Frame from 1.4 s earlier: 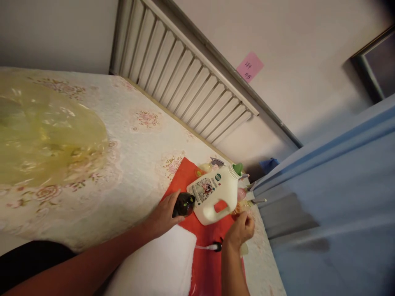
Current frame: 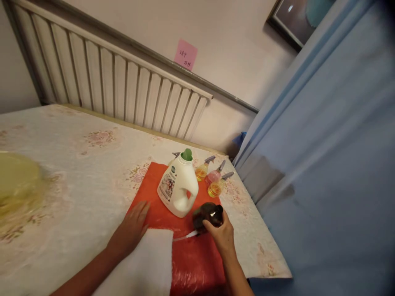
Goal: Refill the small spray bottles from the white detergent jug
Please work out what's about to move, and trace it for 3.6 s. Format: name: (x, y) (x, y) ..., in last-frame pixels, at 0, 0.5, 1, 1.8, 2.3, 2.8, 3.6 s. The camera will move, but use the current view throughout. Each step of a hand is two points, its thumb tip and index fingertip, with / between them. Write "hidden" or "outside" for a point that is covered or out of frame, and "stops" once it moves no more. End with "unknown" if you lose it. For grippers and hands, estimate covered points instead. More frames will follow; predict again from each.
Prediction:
dark brown bottle: (207, 216) (214, 200) (206, 181) (204, 181) (204, 184) stops
black pump head with white tube: (193, 234) (193, 234) (193, 234) (193, 234) (195, 233) (206, 205) (220, 170)
left hand: (147, 221)/(149, 206) (144, 227)/(145, 219) (143, 228)/(145, 221) (144, 228)/(146, 221) (144, 228)/(146, 222) stops
right hand: (205, 219)/(215, 206) (210, 200)/(216, 191) (200, 182)/(209, 176) (200, 184)/(210, 177) (202, 230)/(197, 226) unknown

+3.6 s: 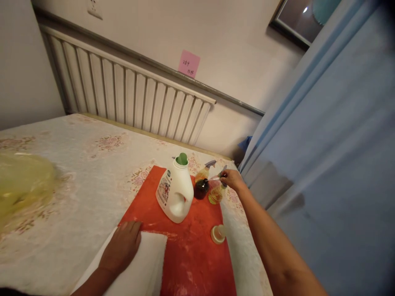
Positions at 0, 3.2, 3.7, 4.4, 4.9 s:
black pump head with white tube: (220, 175) (208, 179) stops
clear yellow spray bottle: hidden hidden (215, 169) (200, 229) (180, 251)
grey trigger spray head with tube: hidden hidden (236, 154) (221, 202) (202, 215)

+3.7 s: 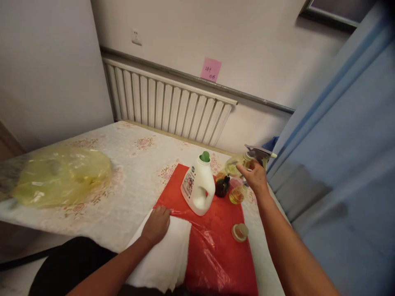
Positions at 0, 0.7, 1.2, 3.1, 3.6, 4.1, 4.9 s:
clear yellow spray bottle: (236, 166) (221, 219) (204, 234) (195, 255) (196, 258) stops
grey trigger spray head with tube: (259, 154) (244, 205) (224, 217) (218, 229) (215, 229) stops
left hand: (167, 215)/(169, 216) (166, 217)/(167, 217) (171, 219)/(171, 218) (200, 271)/(194, 233) (199, 284)/(197, 235) (198, 288)/(196, 235) (200, 289)/(197, 239)
right hand: (236, 164)/(241, 162) (225, 219)/(228, 209) (207, 236)/(210, 223) (203, 235)/(204, 235) (203, 241)/(204, 238) (201, 240)/(206, 231) (205, 240)/(207, 233)

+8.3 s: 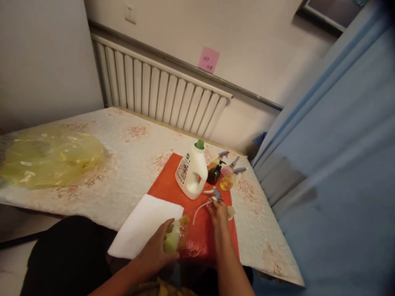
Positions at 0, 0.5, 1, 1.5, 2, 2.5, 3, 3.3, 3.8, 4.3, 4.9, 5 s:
white detergent jug: (192, 171) (192, 171) (192, 171) (188, 169) (185, 170) (181, 161) (186, 159) (189, 178) (191, 195) (189, 197) (183, 193) (182, 193)
clear yellow spray bottle: (176, 234) (174, 233) (166, 207) (164, 185) (165, 183) (165, 186) stops
grey trigger spray head with tube: (215, 196) (207, 198) (199, 201) (191, 204) stops
left hand: (174, 254)/(172, 220) (173, 252)/(171, 218) (167, 218)/(163, 195) (166, 192)/(163, 175) (164, 190)/(165, 175) (161, 195)/(166, 178) stops

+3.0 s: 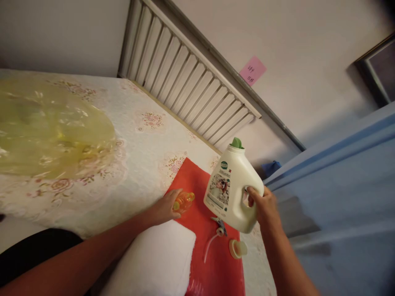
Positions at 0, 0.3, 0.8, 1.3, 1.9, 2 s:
white detergent jug: (233, 188) (240, 219) (242, 245) (242, 250) (240, 245) (240, 245)
right hand: (247, 188)/(251, 196) (252, 210)/(255, 209) (252, 227)/(245, 210) (247, 230)/(240, 213) (242, 225)/(236, 207) (242, 224)/(236, 208)

